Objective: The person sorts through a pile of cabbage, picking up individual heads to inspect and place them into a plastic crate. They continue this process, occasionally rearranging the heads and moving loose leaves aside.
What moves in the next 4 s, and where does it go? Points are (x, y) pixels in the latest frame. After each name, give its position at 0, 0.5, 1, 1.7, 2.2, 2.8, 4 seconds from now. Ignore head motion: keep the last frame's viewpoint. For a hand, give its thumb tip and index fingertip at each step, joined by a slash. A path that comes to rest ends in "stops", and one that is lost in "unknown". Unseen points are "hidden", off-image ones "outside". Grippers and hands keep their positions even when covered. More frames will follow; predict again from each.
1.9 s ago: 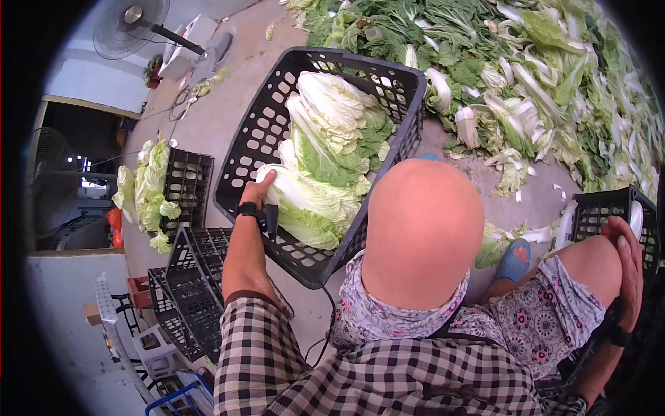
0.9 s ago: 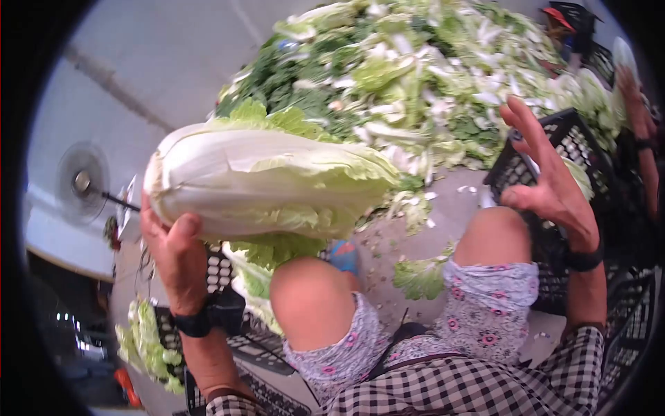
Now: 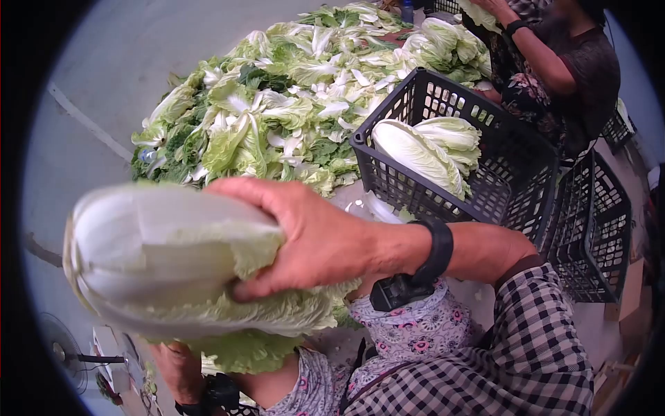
large pale napa cabbage: (192, 265) (497, 85) (462, 124) hidden hidden hidden hidden
white napa cabbage: (204, 350) (204, 350) (204, 350) (204, 350) (204, 350) (208, 347) (176, 348)
left hand: (182, 327)/(162, 294) (194, 333)/(196, 295) (201, 329)/(204, 300) (197, 336)/(202, 312) (176, 364)/(176, 359) (186, 349)/(177, 356) (164, 359)/(155, 351)
right hand: (245, 299)/(203, 200) (524, 99)/(529, 74) (461, 132)/(473, 105) (428, 167)/(424, 155) (338, 290)/(335, 248) (305, 312)/(313, 267) (311, 313)/(307, 266)

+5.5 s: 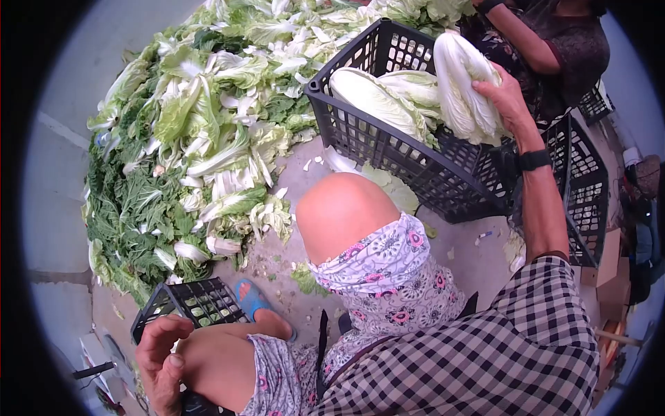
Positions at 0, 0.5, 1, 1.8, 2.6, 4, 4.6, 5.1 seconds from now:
white napa cabbage: (468, 88) (470, 144) hidden hidden hidden hidden (440, 149) (440, 149)
green-leafed napa cabbage: hidden hidden hidden (204, 349) (198, 346) (204, 209) (501, 137) (455, 166)
left hand: (180, 362)/(176, 324) (174, 352)/(173, 315) (142, 340)/(142, 320) (176, 359)/(173, 367) (173, 345)/(168, 347) (149, 375)/(134, 305) (161, 369)/(156, 309) (158, 367)/(154, 312)
right hand: (474, 83)/(477, 64) (475, 115)/(488, 100) (345, 158)/(332, 125) (260, 292)/(263, 227) (258, 288)/(259, 229) (311, 143)/(292, 57) (517, 126)/(515, 106) (475, 118)/(476, 101)

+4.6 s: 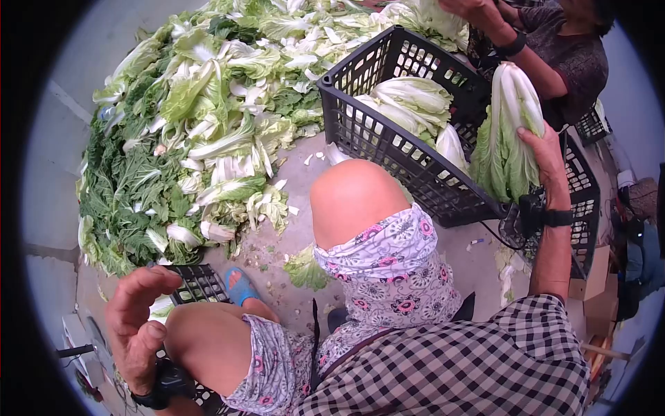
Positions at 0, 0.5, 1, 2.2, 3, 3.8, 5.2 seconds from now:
green-leafed napa cabbage: (509, 133) (470, 153) stops
green and white napa cabbage: (166, 312) (166, 312) (166, 312) (181, 311) (98, 296) (388, 88) hidden
left hand: (156, 336)/(157, 272) (152, 335)/(153, 277) (118, 303)/(119, 291) (155, 315)/(157, 321) (88, 314)/(69, 301) (117, 342)/(100, 271) (130, 318)/(128, 306)
right hand: (520, 131)/(519, 114) (483, 121)/(484, 106) (343, 182)/(334, 133) (269, 212)/(292, 175) (284, 217)/(278, 158) (434, 74)/(418, 34) (337, 192)/(327, 154)

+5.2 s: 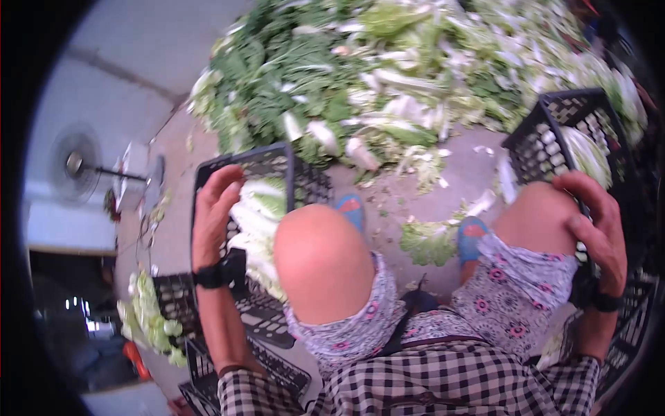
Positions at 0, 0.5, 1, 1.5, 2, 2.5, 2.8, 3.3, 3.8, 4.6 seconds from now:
plump pale napa cabbage: (259, 260) (259, 260) (271, 258) (262, 259) (194, 214) (359, 75) (526, 168) (659, 190) (602, 235) hidden
left hand: (237, 185)/(239, 171) (217, 248)/(218, 250) (237, 243)/(241, 255) (232, 241)/(232, 246) (174, 201)/(163, 199) (266, 219)/(203, 41) (510, 331)/(347, 14) (336, 237)/(331, 139) (340, 221)/(334, 145) (220, 187)/(223, 177)
right hand: (576, 223)/(566, 182) (554, 223)/(548, 181) (544, 218)/(540, 179) (545, 220)/(540, 177) (548, 226)/(535, 182) (559, 243)/(575, 103) (552, 253)/(581, 119) unknown

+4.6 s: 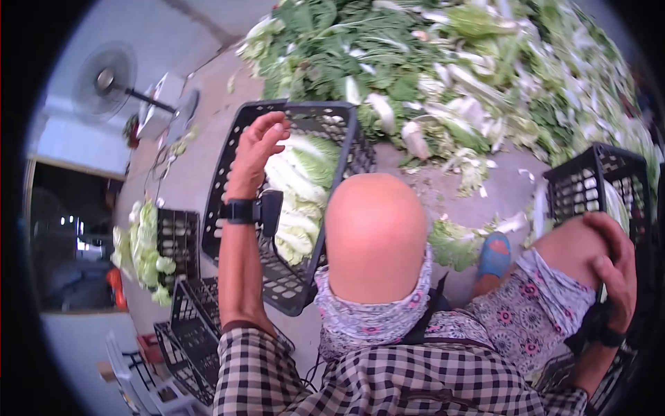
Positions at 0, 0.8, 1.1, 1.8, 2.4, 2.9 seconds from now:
slender pale napa cabbage: (296, 182) (296, 180) (296, 185) (245, 95) (521, 5) (645, 172)
left hand: (281, 127)/(283, 118) (283, 164)/(279, 168) (282, 171)/(278, 173) (237, 104)/(218, 86) (556, 17)/outside (490, 90)/(487, 70)
right hand: (602, 264)/(595, 221) (598, 246)/(593, 217) (596, 238)/(592, 211) unknown

